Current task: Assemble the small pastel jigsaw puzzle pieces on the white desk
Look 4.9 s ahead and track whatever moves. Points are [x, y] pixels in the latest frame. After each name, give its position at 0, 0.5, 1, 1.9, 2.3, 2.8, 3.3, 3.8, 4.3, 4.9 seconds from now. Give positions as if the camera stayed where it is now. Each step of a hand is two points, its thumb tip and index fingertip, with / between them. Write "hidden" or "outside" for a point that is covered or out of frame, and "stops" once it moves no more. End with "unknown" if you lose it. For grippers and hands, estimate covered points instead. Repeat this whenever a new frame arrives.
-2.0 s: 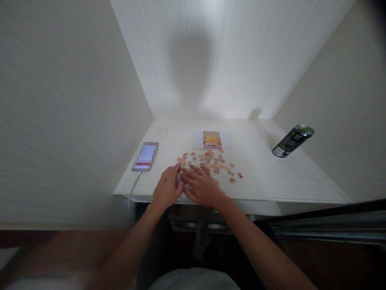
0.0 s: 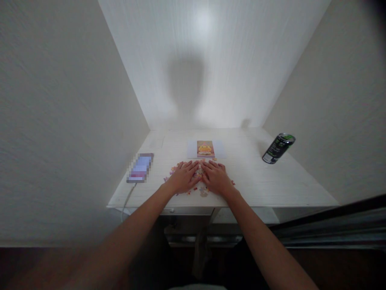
left hand: [200, 178]/[201, 166] [197, 178]/[197, 166] [197, 176]/[196, 165] [193, 187]/[194, 172] [182, 183]/[182, 173] [180, 186]/[183, 175] [176, 189]/[181, 181] [176, 188]/[180, 181] [176, 188]/[179, 183] [184, 192]/[183, 174]
right hand: [204, 174]/[200, 166] [201, 174]/[200, 166] [204, 172]/[203, 167] [201, 187]/[196, 179] [201, 188]/[198, 181] [192, 190]/[190, 181] [186, 189]/[180, 181] [186, 188]/[182, 180] [184, 189]/[180, 183] [212, 191]/[210, 180]

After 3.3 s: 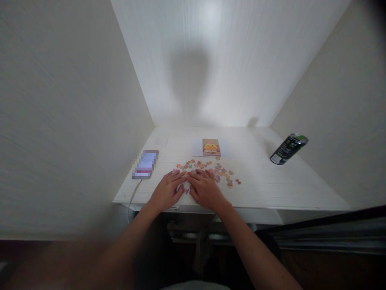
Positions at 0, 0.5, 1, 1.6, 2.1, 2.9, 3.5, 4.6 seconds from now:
left hand: [182, 188]/[187, 179] [182, 186]/[185, 179] [182, 186]/[184, 182] [190, 190]/[188, 172] [215, 192]/[217, 177] [209, 193]/[210, 178] [208, 195]/[210, 178] [198, 187]/[201, 181]
right hand: [192, 188]/[185, 180] [192, 187]/[188, 179] [190, 188]/[186, 181] [218, 191]/[216, 179] [217, 189]/[213, 176] [216, 188]/[215, 178] [216, 191]/[210, 179] [214, 193]/[211, 185]

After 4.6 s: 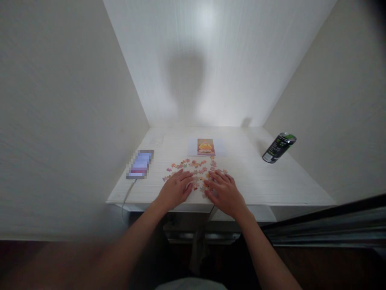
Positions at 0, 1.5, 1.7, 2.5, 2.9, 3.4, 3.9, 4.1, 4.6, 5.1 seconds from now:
left hand: [191, 186]/[195, 180] [185, 180]/[182, 167] [185, 180]/[183, 168] [152, 169]/[152, 164] [137, 160]/[140, 157] [135, 158]/[136, 158] [140, 155]/[137, 147] [150, 158]/[139, 147] [149, 159]/[136, 142] [183, 175]/[179, 163]
right hand: [207, 191]/[205, 184] [207, 191]/[206, 181] [206, 190]/[206, 181] [209, 189]/[209, 182] [209, 189]/[209, 182] [210, 187]/[210, 182] [211, 186]/[211, 181] [212, 185]/[212, 180] [222, 178]/[222, 175] [215, 178]/[217, 171]

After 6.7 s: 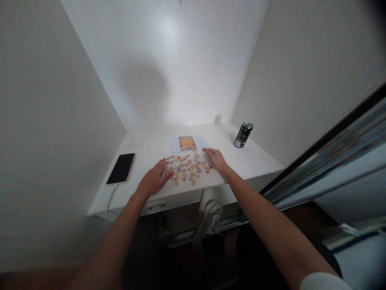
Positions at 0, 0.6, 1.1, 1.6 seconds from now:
right hand: [207, 151]/[203, 151] [198, 154]/[193, 152] [199, 154]/[193, 153] [199, 156]/[193, 154]

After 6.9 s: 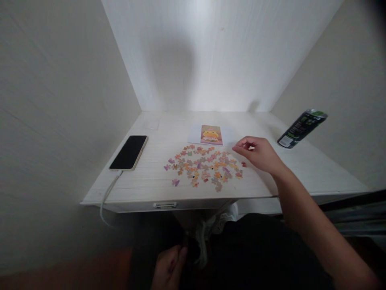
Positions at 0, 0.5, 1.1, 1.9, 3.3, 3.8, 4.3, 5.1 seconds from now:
pile of small pastel jigsaw pieces: [205, 166] [205, 166] [205, 166] [206, 157] [213, 154] stops
small pink jigsaw piece: [234, 149] [200, 151] [206, 153] [223, 153] [226, 152] [219, 150] [207, 152] [212, 152]
right hand: [233, 148]/[235, 151] [211, 157]/[202, 156] [213, 156]/[204, 155] [227, 156]/[221, 154] [228, 155]/[225, 154] [223, 153]/[218, 150] [214, 156]/[208, 154] [217, 154]/[211, 153]

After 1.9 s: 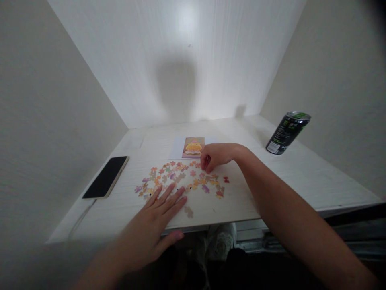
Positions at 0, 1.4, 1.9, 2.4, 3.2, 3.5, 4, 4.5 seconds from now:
small pink jigsaw piece: [204, 170] [206, 169] [198, 167] [183, 172] [190, 170] [188, 172] stops
left hand: [181, 233]/[188, 200] [175, 218]/[181, 201] [174, 215]/[180, 200] [179, 180]/[180, 183] [182, 180]/[185, 182] [185, 177]/[186, 179] [186, 176]/[189, 178] [187, 178]/[190, 181]
right hand: [208, 173]/[204, 170] [210, 172]/[207, 170] [204, 170]/[199, 167] [193, 175]/[186, 173] [197, 173]/[191, 171] [196, 175]/[190, 172] stops

